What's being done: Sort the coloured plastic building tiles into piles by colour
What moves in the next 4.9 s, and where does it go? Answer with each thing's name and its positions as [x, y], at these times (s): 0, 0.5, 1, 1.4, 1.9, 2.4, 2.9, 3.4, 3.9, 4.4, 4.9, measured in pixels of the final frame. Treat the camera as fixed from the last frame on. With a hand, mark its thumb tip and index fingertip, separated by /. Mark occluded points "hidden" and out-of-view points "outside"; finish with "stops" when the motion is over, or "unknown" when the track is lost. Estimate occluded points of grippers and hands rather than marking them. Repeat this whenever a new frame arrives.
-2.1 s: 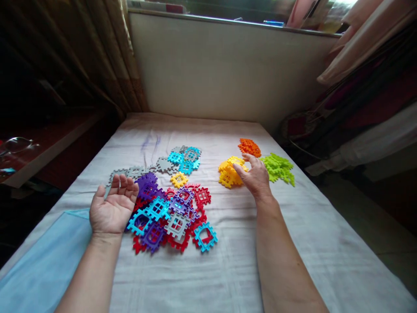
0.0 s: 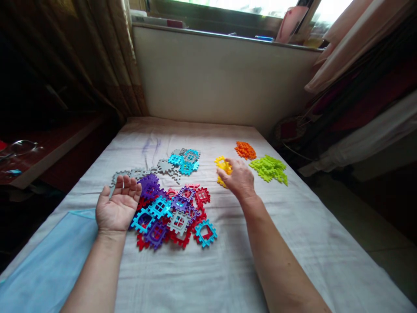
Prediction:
pile of yellow tiles: [225, 174] [225, 174] [224, 164] [215, 145] [217, 139] [214, 140] [214, 143] stops
heap of mixed-colour tiles: [172, 216] [172, 216] [172, 216] [172, 216] [172, 216] [172, 216] [172, 216] [172, 216] [172, 217] [165, 196] [170, 189]
left hand: [107, 186]/[119, 178] [107, 185]/[118, 177] [109, 186]/[117, 178] [108, 188]/[116, 178] [109, 191]/[118, 178] [111, 191]/[117, 178] [111, 190]/[118, 178] [112, 187]/[119, 178] [113, 184]/[123, 178] [120, 182]/[133, 176] [112, 184]/[119, 179]
right hand: [220, 169]/[224, 161] [227, 175]/[239, 159] [216, 174]/[226, 157] [210, 152]/[219, 140] [211, 144]/[222, 133] [211, 146]/[220, 134] [212, 148]/[221, 136] [189, 154]/[189, 149] [186, 195]/[188, 171] [173, 196]/[176, 174] [213, 188]/[208, 185]

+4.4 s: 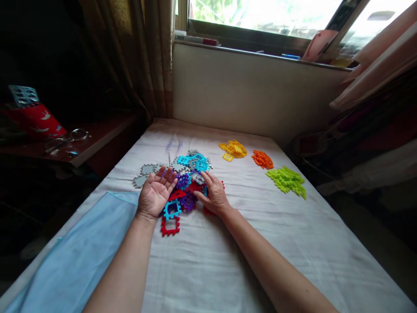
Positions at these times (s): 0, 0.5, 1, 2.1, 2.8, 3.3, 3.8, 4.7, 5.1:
heap of mixed-colour tiles: [187, 191] [196, 185] stops
red frame tile: hidden [211, 210] [211, 210] [219, 209] [248, 194] stops
red lattice tile: hidden hidden hidden hidden hidden hidden [213, 195] [217, 200] [220, 204]
left hand: [153, 172]/[163, 169] [146, 173]/[151, 170] [189, 204]/[182, 193] [154, 180]/[157, 178] [159, 181]/[161, 178] [161, 181]/[163, 179] [163, 181]/[164, 179] stops
right hand: [194, 192]/[198, 173] [231, 190]/[227, 187] [227, 195]/[221, 193] [225, 212]/[225, 218] [247, 197]/[246, 200] [217, 204]/[215, 194] [216, 206]/[213, 195] [217, 204]/[218, 197] [216, 207]/[221, 202]

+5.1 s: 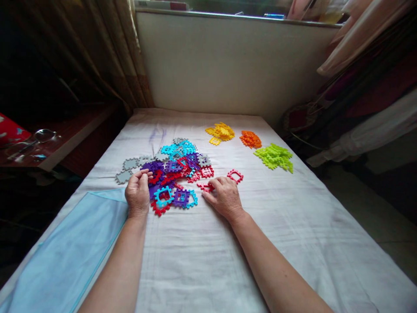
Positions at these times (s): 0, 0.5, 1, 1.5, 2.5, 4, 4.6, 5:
red lattice tile: [205, 187] [236, 173] [236, 174] [236, 175] [236, 175] hidden hidden hidden
red frame tile: [160, 207] [160, 207] [160, 207] [160, 207] [203, 180] [237, 174] stops
left hand: [145, 173]/[147, 170] [146, 173]/[147, 170] [151, 175]/[148, 167] [152, 173]/[156, 166] [163, 174]/[159, 167] [162, 175]/[155, 164] stops
right hand: [203, 191]/[208, 185] [230, 174]/[238, 173] [232, 173]/[237, 171] [183, 206]/[181, 202] [214, 176]/[208, 177] [199, 190]/[197, 189] [193, 189]/[183, 186] [186, 192]/[187, 191]

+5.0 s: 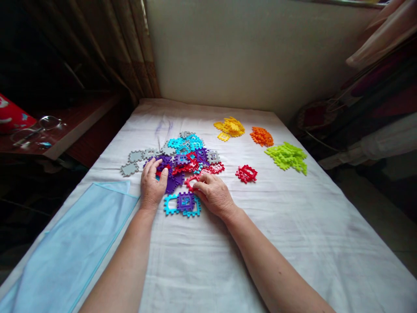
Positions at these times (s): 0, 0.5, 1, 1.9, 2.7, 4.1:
red frame tile: [193, 183] [210, 172] [248, 171] [249, 172] hidden hidden
red patterned tile: hidden hidden [208, 174] [207, 174] [250, 170] hidden
right hand: [192, 189]/[193, 189] [206, 174]/[205, 175] [250, 168]/[249, 170] [206, 182]/[204, 176] [222, 166]/[218, 166] [213, 174]/[217, 173]

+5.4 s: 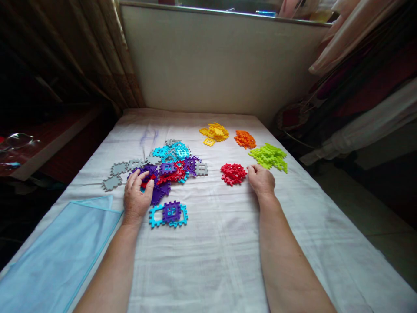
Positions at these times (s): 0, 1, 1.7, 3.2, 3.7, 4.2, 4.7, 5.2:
red cut-out tile: hidden [183, 177] [180, 181] [227, 172] [230, 173] hidden hidden hidden
solid red tile: hidden hidden hidden [178, 175] [178, 175] [183, 180] [189, 179] [224, 172]
left hand: [151, 180]/[149, 173] [151, 180]/[149, 173] [151, 180]/[149, 173] [152, 181]/[153, 177] [153, 181]/[155, 178] stops
right hand: [249, 167]/[247, 170] [193, 188]/[195, 180] [186, 184]/[187, 184] [236, 166]/[230, 164] [187, 183]/[183, 174] [185, 186]/[188, 185] [192, 185]/[193, 184] [229, 166]/[227, 169]

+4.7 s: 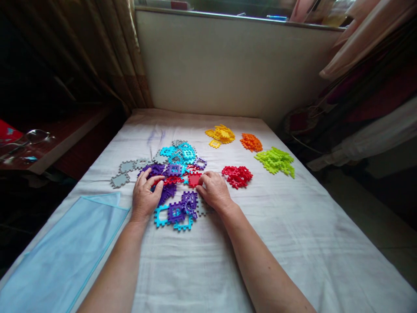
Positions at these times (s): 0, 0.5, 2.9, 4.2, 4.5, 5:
solid red tile: [195, 180] [230, 174] [230, 175] hidden hidden hidden
red window tile: hidden hidden [153, 182] [198, 181] [248, 172] [244, 176]
left hand: [160, 181]/[163, 178] [161, 181]/[163, 178] [155, 183]/[153, 183] [177, 184]/[178, 181] [175, 183]/[179, 181] [187, 185]/[188, 174]
right hand: [197, 185]/[199, 185] [235, 169]/[233, 171] unknown

